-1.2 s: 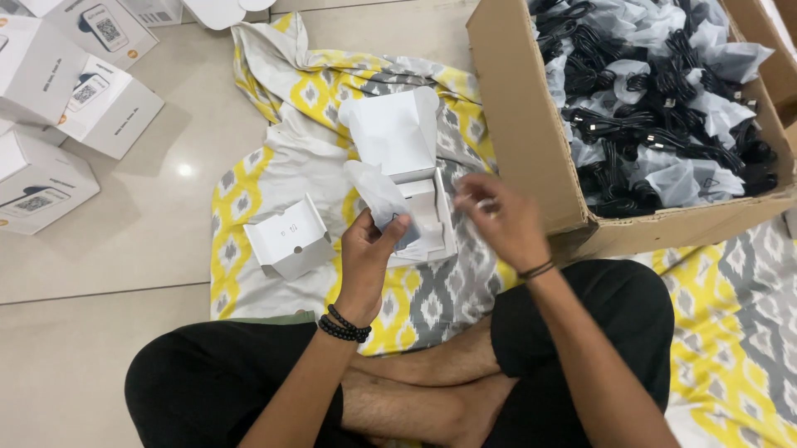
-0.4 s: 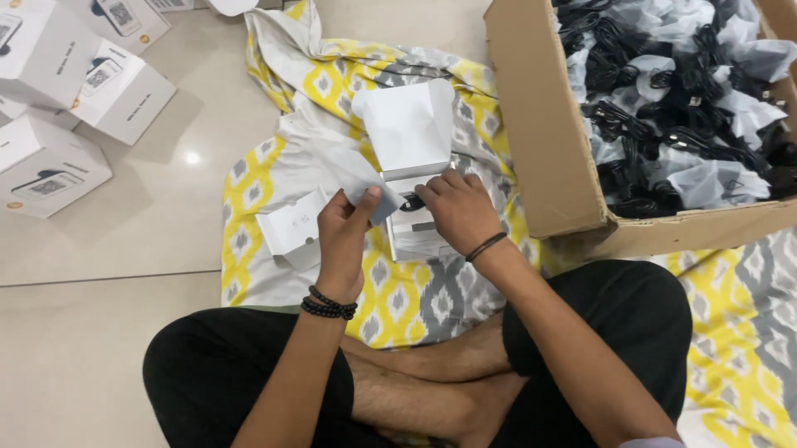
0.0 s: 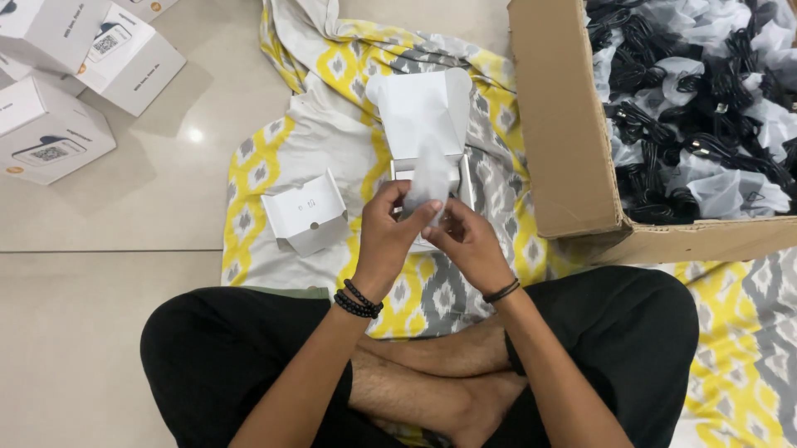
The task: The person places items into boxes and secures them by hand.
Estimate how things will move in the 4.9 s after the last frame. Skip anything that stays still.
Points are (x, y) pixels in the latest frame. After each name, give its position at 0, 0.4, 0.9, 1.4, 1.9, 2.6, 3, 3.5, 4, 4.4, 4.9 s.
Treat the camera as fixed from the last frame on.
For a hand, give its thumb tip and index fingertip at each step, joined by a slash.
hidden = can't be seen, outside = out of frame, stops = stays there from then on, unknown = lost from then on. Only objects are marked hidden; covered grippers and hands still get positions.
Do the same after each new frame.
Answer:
white cardboard insert: (306, 213) (306, 213) (306, 213) (306, 213) (306, 213) (306, 213) (306, 213) (306, 213) (311, 212) (376, 184) (437, 198)
adapter in translucent bag: (427, 193) (412, 227) (417, 217) (432, 222) (430, 209) (433, 197) (433, 195) (430, 192) (433, 201) hidden hidden
coiled black cable: (424, 210) (407, 224) (407, 224) (407, 224) (407, 224) (407, 224) (407, 224) (407, 224) (407, 224) hidden hidden
left hand: (434, 205)/(424, 198) (411, 197)/(405, 184) (372, 171)/(362, 153) (421, 215)/(432, 199) (399, 213)/(407, 189) (410, 225)/(404, 187) (412, 227)/(400, 187) (409, 232)/(402, 190) (294, 214)/(248, 198) (347, 217)/(325, 185) (410, 222)/(404, 193)
right hand: (428, 234)/(427, 217) (422, 254)/(414, 238) (425, 243)/(416, 232) (432, 239)/(431, 220) (432, 215)/(432, 226) (435, 193)/(435, 206) (438, 192)/(435, 204) (432, 187)/(435, 194) (368, 197)/(371, 170) (410, 206)/(427, 165) (475, 208)/(485, 176)

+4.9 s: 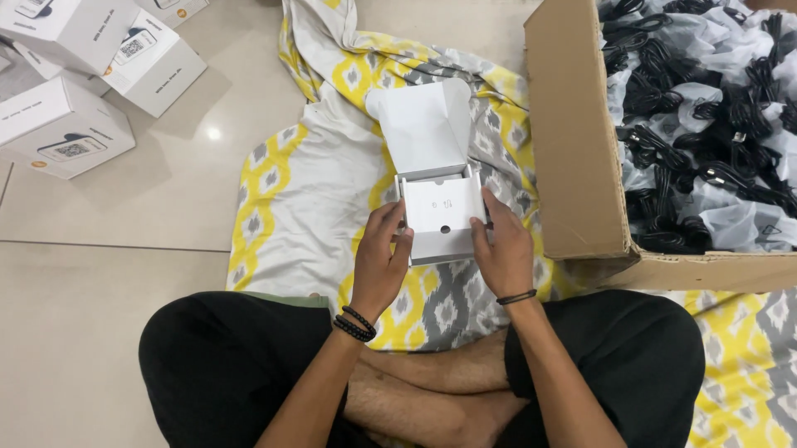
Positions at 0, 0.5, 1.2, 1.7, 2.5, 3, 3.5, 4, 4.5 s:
white product box with hinged lid: (436, 199) (436, 199) (436, 199) (438, 200) (452, 208) (440, 209) (446, 199) (445, 196) (443, 193)
left hand: (410, 230)/(406, 201) (416, 239)/(408, 215) (414, 182)/(383, 150) (361, 157)/(394, 143) (394, 184)/(399, 168) (413, 258)/(404, 198) (399, 219)/(395, 178) (399, 196)/(399, 178) (407, 205)/(401, 178)
right hand: (476, 219)/(487, 189) (469, 232)/(481, 197) (478, 190)/(487, 169) (543, 143)/(487, 142) (514, 186)/(495, 165) (465, 237)/(488, 187) (523, 215)/(496, 183) (503, 197)/(495, 187) (477, 196)/(484, 173)

